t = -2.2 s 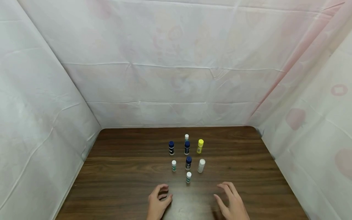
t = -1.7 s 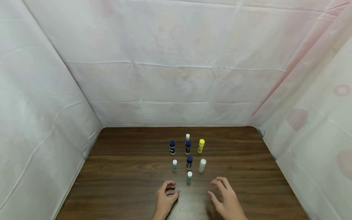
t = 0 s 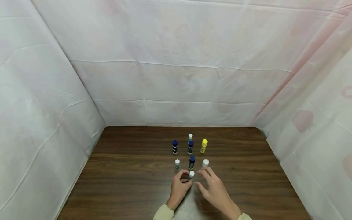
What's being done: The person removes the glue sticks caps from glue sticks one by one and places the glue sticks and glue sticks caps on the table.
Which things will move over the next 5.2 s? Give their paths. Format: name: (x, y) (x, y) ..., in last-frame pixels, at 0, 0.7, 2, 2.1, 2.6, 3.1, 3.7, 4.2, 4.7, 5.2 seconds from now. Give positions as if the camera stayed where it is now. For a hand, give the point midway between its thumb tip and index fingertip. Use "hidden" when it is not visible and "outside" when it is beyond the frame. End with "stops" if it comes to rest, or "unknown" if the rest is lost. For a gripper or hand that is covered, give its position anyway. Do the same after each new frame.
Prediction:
small green glue stick: (190, 178) (188, 179) (184, 180) (184, 180) (184, 181) (179, 180) (174, 178) (167, 172) (163, 168) (160, 165)
white glue stick cap: (192, 174) (192, 176) (192, 179) (192, 179) (192, 180) (194, 179) (195, 181) (200, 184) (204, 187) (210, 191)
left hand: (190, 179) (190, 180) (188, 182) (188, 182) (188, 183) (181, 183) (174, 180) (167, 174) (163, 170) (160, 166)
right hand: (196, 180) (191, 179) (189, 182) (189, 182) (188, 184) (190, 183) (190, 184) (196, 188) (199, 190) (206, 194)

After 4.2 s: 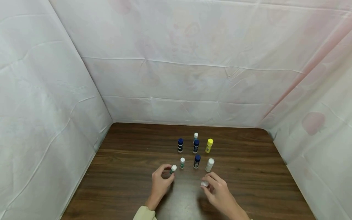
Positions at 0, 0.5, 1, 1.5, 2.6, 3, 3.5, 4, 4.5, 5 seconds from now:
small green glue stick: (172, 170) (168, 166) (166, 163) (163, 159) (160, 150) stops
white glue stick cap: (205, 183) (209, 187) (215, 191) (218, 194) (222, 198) (223, 201) (225, 204) (225, 206) stops
left hand: (172, 172) (168, 168) (165, 164) (163, 160) (159, 150) stops
right hand: (201, 187) (204, 189) (211, 194) (215, 197) (219, 201) (219, 204) (222, 207) (222, 208) stops

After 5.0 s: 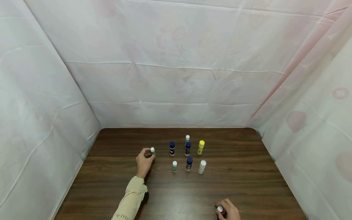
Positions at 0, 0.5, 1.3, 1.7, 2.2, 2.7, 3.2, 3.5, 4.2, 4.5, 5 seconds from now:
small green glue stick: (174, 169) (174, 169) (174, 168) (176, 169) (176, 171) (176, 173) (178, 177) (179, 177) (180, 178) stops
white glue stick cap: (175, 163) (175, 163) (174, 164) (176, 164) (177, 167) (178, 170) (182, 174) (184, 174) (187, 177) (189, 178) (189, 180)
left hand: (151, 153) (162, 167) (175, 168) (176, 169) (177, 171) (177, 174) (180, 177) (182, 178) (184, 179) stops
right hand: (217, 212) (216, 212) (214, 208) (213, 201) (209, 192) (206, 187) (200, 183) (197, 181) (191, 181) (187, 181) (186, 184)

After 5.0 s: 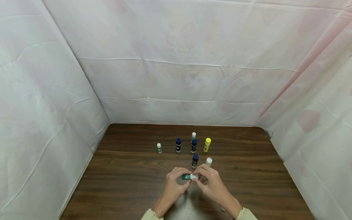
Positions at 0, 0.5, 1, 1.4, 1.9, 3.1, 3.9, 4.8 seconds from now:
small green glue stick: (186, 177) (185, 177) (184, 176) (182, 174) (179, 173) (164, 160) (157, 154) (157, 158)
white glue stick cap: (194, 177) (194, 177) (195, 176) (196, 175) (199, 176) (204, 179) (209, 181) (216, 186)
left hand: (191, 178) (190, 179) (188, 178) (185, 177) (180, 175) (164, 161) (157, 156) (156, 158)
right hand: (192, 181) (192, 181) (192, 179) (194, 179) (196, 179) (200, 182) (205, 184) (214, 189)

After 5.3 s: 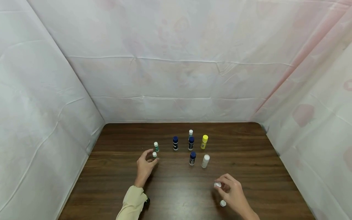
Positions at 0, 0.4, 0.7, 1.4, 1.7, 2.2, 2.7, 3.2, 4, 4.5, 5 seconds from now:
white glue stick cap: (218, 185) (219, 187) (220, 188) (220, 192) (220, 193) (220, 195) (221, 195) (221, 196) (220, 196) (220, 196) hidden
dark blue glue stick: (192, 160) (192, 160) (192, 160) (192, 160) (192, 160) (192, 160) (192, 160) (191, 160) (187, 163) (184, 169) (183, 173)
dark blue glue stick cap: (193, 154) (193, 154) (193, 154) (193, 154) (193, 154) (193, 154) (193, 155) (193, 154) (191, 158) (190, 164) (189, 170)
left hand: (154, 156) (157, 153) (165, 154) (180, 158) (185, 159) (190, 160) (193, 160) (192, 160) (189, 164) (187, 170) (186, 174)
right hand: (215, 188) (217, 189) (218, 191) (218, 195) (218, 196) (218, 197) (217, 198) (218, 193) (217, 183) (214, 178) (206, 176)

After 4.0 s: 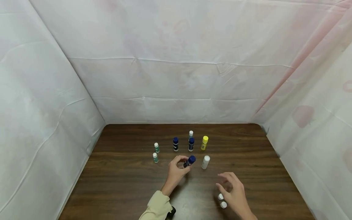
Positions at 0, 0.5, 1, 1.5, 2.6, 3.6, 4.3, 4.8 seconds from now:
dark blue glue stick: (188, 163) (185, 169) (183, 174) (183, 176) (183, 176) (179, 174) (176, 174) (171, 173)
dark blue glue stick cap: (192, 159) (190, 165) (190, 170) (192, 173) (194, 175) (195, 172) (196, 172) (199, 171)
left hand: (189, 164) (187, 170) (186, 175) (187, 177) (187, 177) (181, 176) (178, 176) (172, 174)
right hand: (217, 183) (214, 178) (206, 176) (196, 175) (190, 179) (192, 177) (192, 175) (196, 175)

